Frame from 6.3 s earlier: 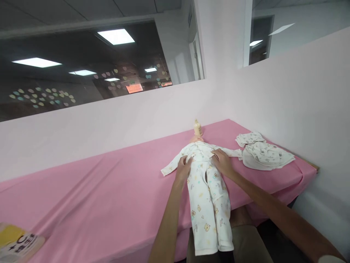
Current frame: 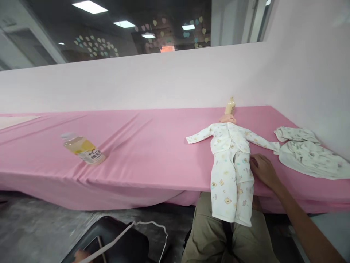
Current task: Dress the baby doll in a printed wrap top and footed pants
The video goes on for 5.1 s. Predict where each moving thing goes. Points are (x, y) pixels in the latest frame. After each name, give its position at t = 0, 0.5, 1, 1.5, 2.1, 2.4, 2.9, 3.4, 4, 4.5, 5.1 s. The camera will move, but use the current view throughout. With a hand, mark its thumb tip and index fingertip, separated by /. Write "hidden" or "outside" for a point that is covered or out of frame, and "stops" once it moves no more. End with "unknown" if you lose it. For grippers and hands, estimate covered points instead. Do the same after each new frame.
white printed wrap top: (229, 137) (229, 137) (223, 138) (226, 138) (225, 139) (224, 141) (225, 142) (226, 142) (225, 135) (232, 130) (231, 131)
right hand: (249, 160)/(248, 159) (249, 138)/(248, 142) (229, 124)/(228, 123) (233, 123)/(230, 125) (232, 125)/(233, 125) (228, 131)/(228, 131) (230, 130)/(229, 132) (230, 129)/(229, 133) (232, 137)/(231, 139) (231, 136)/(229, 139) (232, 134)/(231, 138)

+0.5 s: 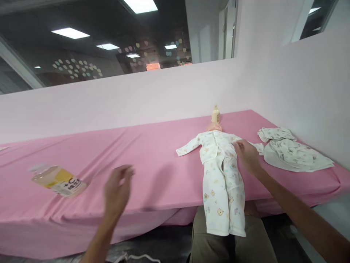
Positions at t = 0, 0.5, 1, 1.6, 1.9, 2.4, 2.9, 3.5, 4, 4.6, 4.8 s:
white printed wrap top: (217, 145) (211, 145) (214, 145) (214, 147) (212, 148) (213, 149) (214, 149) (212, 143) (218, 137) stops
left hand: (145, 163)/(146, 163) (209, 137)/(209, 133) (215, 131)/(216, 132) (210, 135)/(211, 134) (211, 137)/(213, 137) (214, 137)/(215, 139) (213, 138)/(214, 141) (204, 138)/(203, 143) (213, 146)/(216, 143) stops
right hand: (233, 143)/(233, 147) (216, 131)/(215, 131) (219, 130)/(217, 132) (218, 132)/(219, 132) (216, 138)/(215, 138) (217, 137)/(217, 138) (217, 136)/(216, 140) (220, 144)/(218, 146) (219, 143)/(217, 146) stops

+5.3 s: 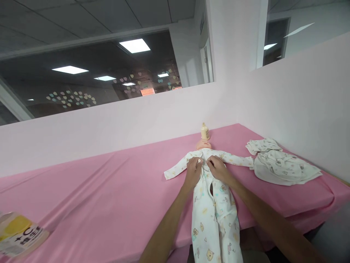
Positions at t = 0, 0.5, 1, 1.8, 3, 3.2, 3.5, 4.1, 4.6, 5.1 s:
white printed wrap top: (205, 158) (226, 160) (228, 162) (184, 175) (180, 176) (231, 163) (229, 162) (235, 162) (230, 168) (232, 166)
baby doll: (207, 174) (207, 174) (203, 165) (208, 163) (206, 164) (206, 164) (208, 163) (202, 164) stops
left hand: (200, 161)/(203, 164) (166, 165)/(168, 168) (187, 160)/(184, 160) (173, 167)/(173, 171) unknown
right hand: (209, 161)/(209, 165) (246, 151)/(242, 151) (193, 163)/(191, 160) (196, 157)/(193, 150) (237, 151)/(236, 150) (246, 157)/(250, 158) (247, 158)/(246, 160) (270, 146)/(270, 146) (239, 156)/(238, 157) (245, 158)/(244, 159)

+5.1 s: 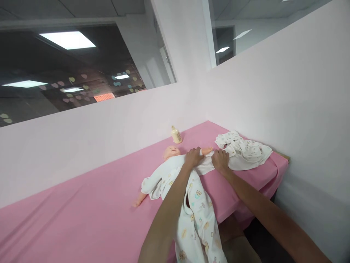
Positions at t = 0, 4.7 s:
white printed wrap top: (206, 165) (121, 206)
baby doll: (174, 171) (185, 160)
left hand: (203, 156)/(201, 152) (120, 202)/(118, 194)
right hand: (215, 154)/(215, 155) (196, 154)/(189, 158)

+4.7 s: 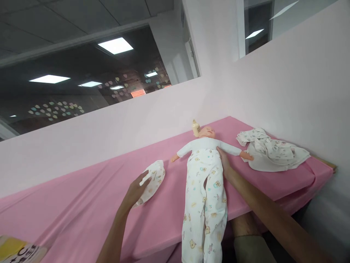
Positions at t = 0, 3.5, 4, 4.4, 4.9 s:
white printed wrap top: (152, 180) (132, 184) stops
white printed baby pants: (205, 201) (207, 218) (205, 221) (204, 220) (209, 229)
baby doll: (205, 152) hidden hidden hidden (189, 164)
right hand: (216, 147)/(208, 150) (213, 184)/(203, 175) (224, 208)/(227, 215) (224, 250)/(217, 191) (219, 242)/(213, 200)

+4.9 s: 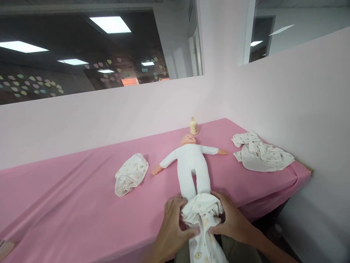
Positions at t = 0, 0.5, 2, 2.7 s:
white printed baby pants: (203, 221) (205, 216) (213, 219) (229, 223)
left hand: (197, 226)/(188, 205) (193, 216)/(187, 198) (178, 162)/(177, 153) (236, 259)/(209, 189)
right hand: (214, 232)/(209, 194) (212, 212)/(210, 201) (227, 160)/(224, 162) (234, 161)/(221, 141)

